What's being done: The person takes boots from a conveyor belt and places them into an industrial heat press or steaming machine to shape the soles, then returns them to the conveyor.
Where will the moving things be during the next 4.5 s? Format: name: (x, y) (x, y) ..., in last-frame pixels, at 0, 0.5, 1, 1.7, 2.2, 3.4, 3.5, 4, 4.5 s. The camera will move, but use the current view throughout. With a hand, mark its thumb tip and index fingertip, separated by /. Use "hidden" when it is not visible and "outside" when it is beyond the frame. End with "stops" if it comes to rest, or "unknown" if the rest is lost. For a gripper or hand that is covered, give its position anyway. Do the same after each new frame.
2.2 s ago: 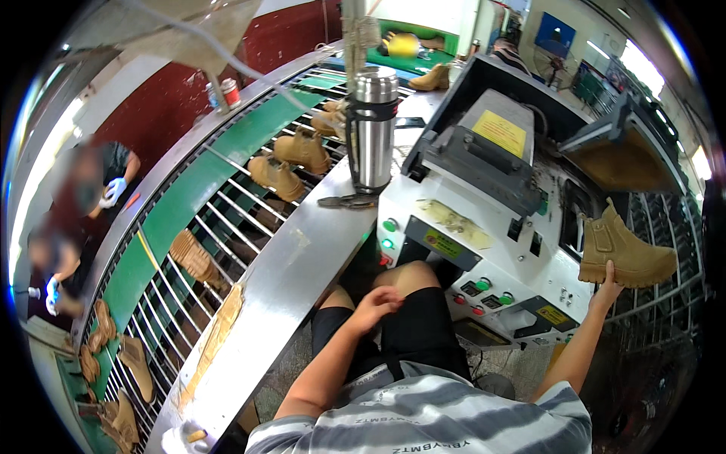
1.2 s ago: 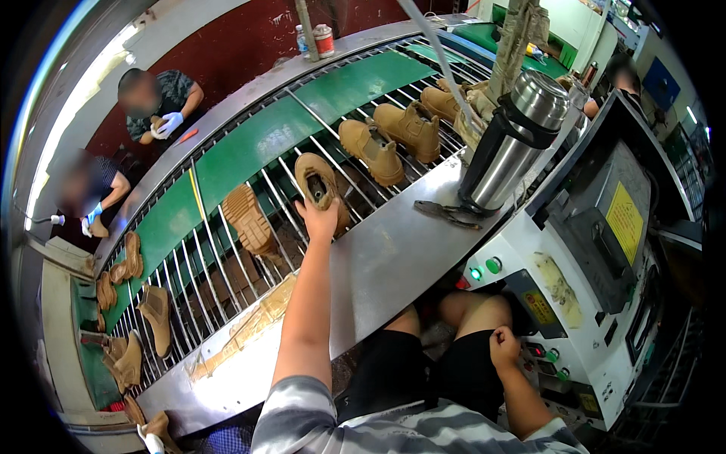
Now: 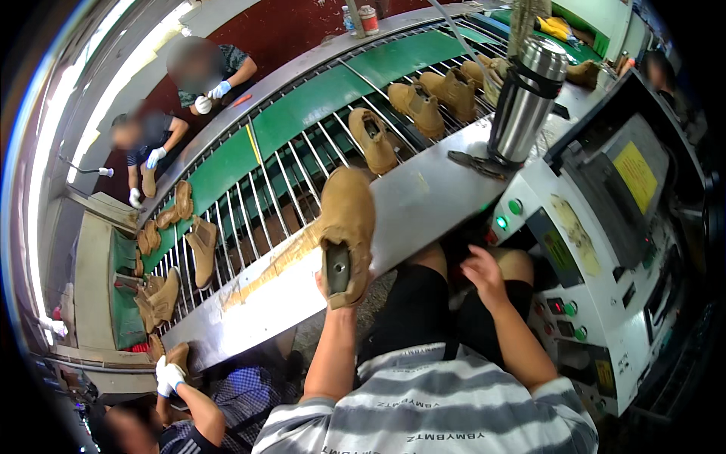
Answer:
tan boot with side flap: (346, 233) (582, 301) (606, 325) (618, 321) (670, 339) (685, 301) (685, 303) (685, 303) hidden
left hand: (315, 269)/(340, 243) (489, 297)/(489, 301) (540, 323)/(540, 318) (554, 312)/(565, 307) (546, 302)/(550, 305) (478, 245)/(479, 245) (521, 284)/(519, 283) (556, 320)/(556, 321) (509, 248)/(510, 253)
right hand: (466, 271)/(470, 246) (593, 325)/(575, 289) (589, 365)/(612, 312) (593, 361)/(633, 310) (640, 359)/(668, 328) (658, 330)/(666, 324) (642, 367)/(643, 365) (568, 395)/(563, 398) (621, 191)/(642, 186)

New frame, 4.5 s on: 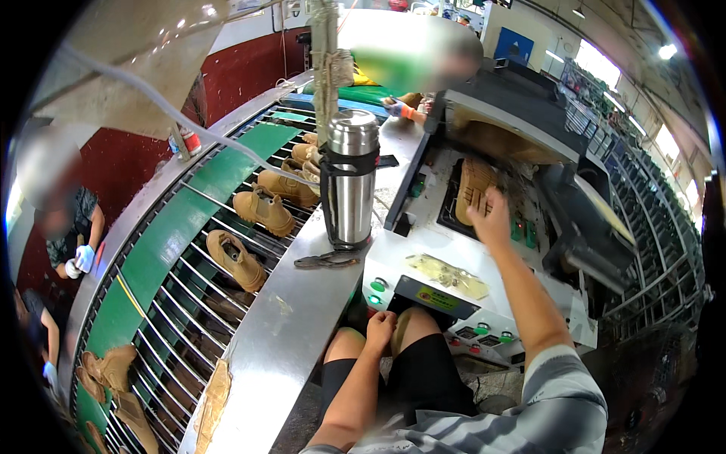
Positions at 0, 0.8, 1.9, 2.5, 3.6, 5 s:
tan ankle boot: (474, 191) (508, 212) (194, 295) (211, 289) stops
tan boot with elastic panel: (113, 368) (113, 368) (113, 368) (113, 368) (155, 338) (375, 349)
left hand: (392, 314)/(395, 317) (394, 309)/(397, 307) (196, 297)/(184, 299) (195, 348)/(189, 332) (142, 337)/(129, 332) (358, 399)/(359, 394)
right hand: (471, 209)/(490, 190) (484, 248)/(515, 228) (375, 378)/(375, 352) (273, 373)/(274, 371) (268, 371)/(274, 371) (403, 344)/(362, 347)

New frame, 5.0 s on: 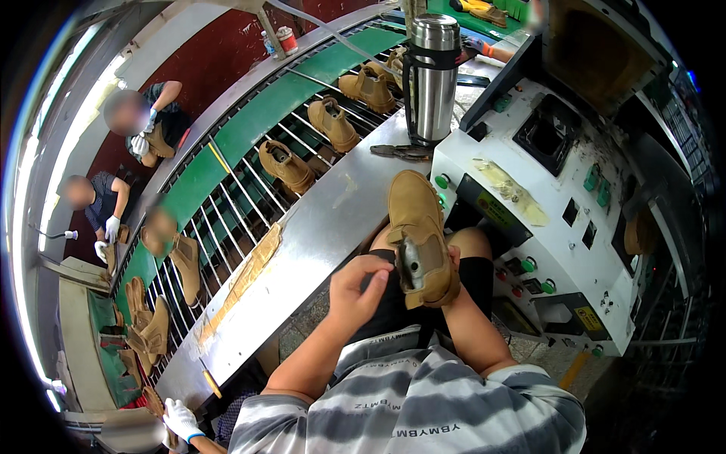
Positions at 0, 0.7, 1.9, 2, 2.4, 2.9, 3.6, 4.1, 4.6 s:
tan boot with elastic panel: (420, 236) (455, 230) (549, 204) (568, 178) (565, 126) (557, 126) stops
left hand: (382, 272)/(386, 267) (410, 260)/(412, 251) (462, 225)/(453, 234) (453, 232)/(446, 240) (449, 240)/(446, 243) (447, 235)/(445, 239) (446, 235)/(444, 239) (444, 237)/(443, 239) (438, 231)/(442, 231)
right hand: (449, 244)/(410, 236) (480, 264)/(472, 220) (575, 223)/(573, 195) (592, 184)/(589, 170) (572, 103)/(589, 106) (544, 121)/(566, 121) (538, 137)/(552, 119) (537, 136)/(552, 121) (544, 137)/(558, 121)

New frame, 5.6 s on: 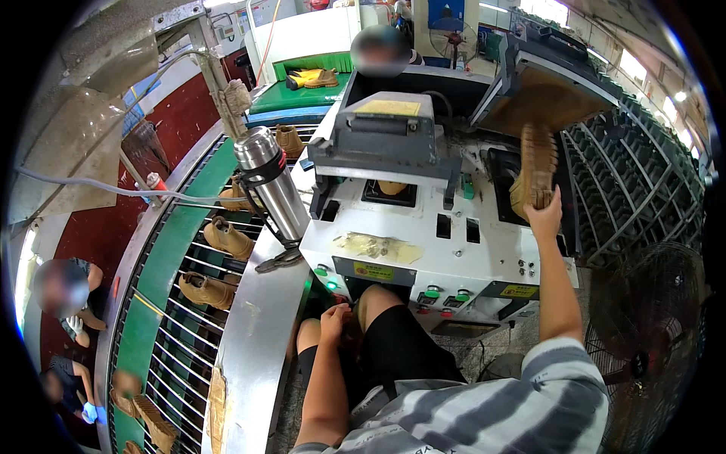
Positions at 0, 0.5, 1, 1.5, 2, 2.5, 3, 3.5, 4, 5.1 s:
tan boot with side flap: (535, 170) (492, 234) (200, 344) (187, 328) (197, 317) stops
tan boot with side flap: (155, 422) (155, 422) (155, 422) (155, 422) (159, 414) (157, 391) (180, 399) (302, 328) (423, 296) (443, 285)
left hand: (342, 305)/(348, 305) (368, 321)/(361, 283) (199, 372)/(198, 358) (203, 335)/(186, 338) (163, 425)/(172, 425) (167, 395)/(165, 403) (189, 418)/(189, 413) (284, 386)/(286, 348) (372, 334)/(372, 326) (426, 337)/(429, 305)
right hand: (529, 204)/(558, 185) (458, 272)/(467, 248) (306, 370)/(303, 357) (270, 388)/(269, 383) (273, 381)/(273, 381) (273, 382)/(273, 382) (259, 389)/(251, 373) (319, 338)/(323, 292) (431, 328)/(439, 256) (448, 331)/(462, 250)

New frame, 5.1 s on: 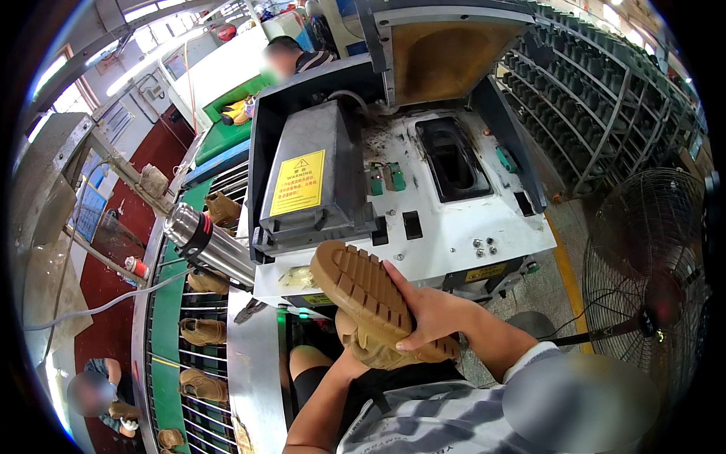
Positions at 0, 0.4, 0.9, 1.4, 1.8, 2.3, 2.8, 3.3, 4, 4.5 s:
tan boot with elastic panel: hidden hidden hidden (317, 177) (317, 177) (317, 177) (317, 177) (312, 174) (246, 339) (199, 443)
tan boot with side flap: (374, 306) (423, 257) (464, 130) (448, 150) (452, 159) (452, 159) (452, 159) hidden hidden hidden
left hand: (391, 353)/(388, 319) (405, 329)/(405, 311) (333, 346)/(335, 344) (341, 356)/(343, 349) (374, 347)/(379, 348) (425, 314)/(431, 313) (328, 319)/(331, 319) (325, 316)/(329, 317) (243, 395)/(241, 360) (202, 452)/(201, 452)
right hand: (401, 349)/(393, 258) (436, 281)/(441, 211) (453, 123)/(466, 92) (438, 149)/(462, 128) (519, 222)/(520, 218) (513, 283)/(510, 294) (299, 228)/(306, 191) (308, 174)/(331, 132) (270, 382)/(256, 357) (305, 372)/(301, 365)

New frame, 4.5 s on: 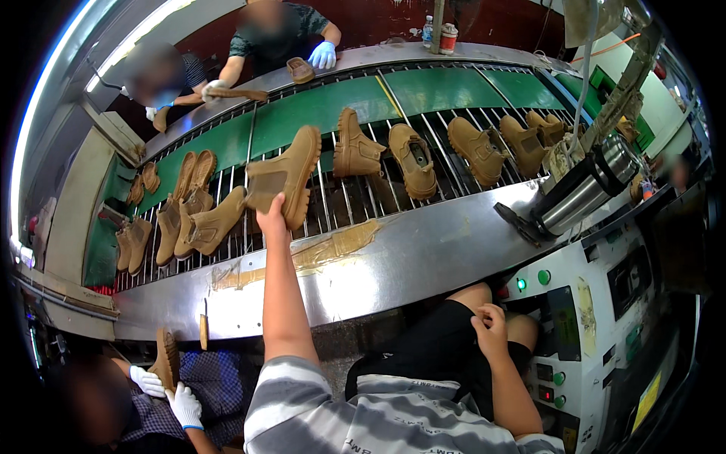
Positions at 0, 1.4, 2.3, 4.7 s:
tan boot with elastic panel: (285, 179) (308, 173) stops
tan boot with elastic panel: (356, 148) (375, 160) (563, 363) (608, 337)
left hand: (278, 193)/(274, 187) (353, 155)/(352, 155) (477, 350)/(479, 353) (542, 332)/(542, 336)
right hand: (473, 319)/(479, 311) (514, 343)/(514, 344) (569, 367)/(550, 329) (609, 344)/(629, 325)

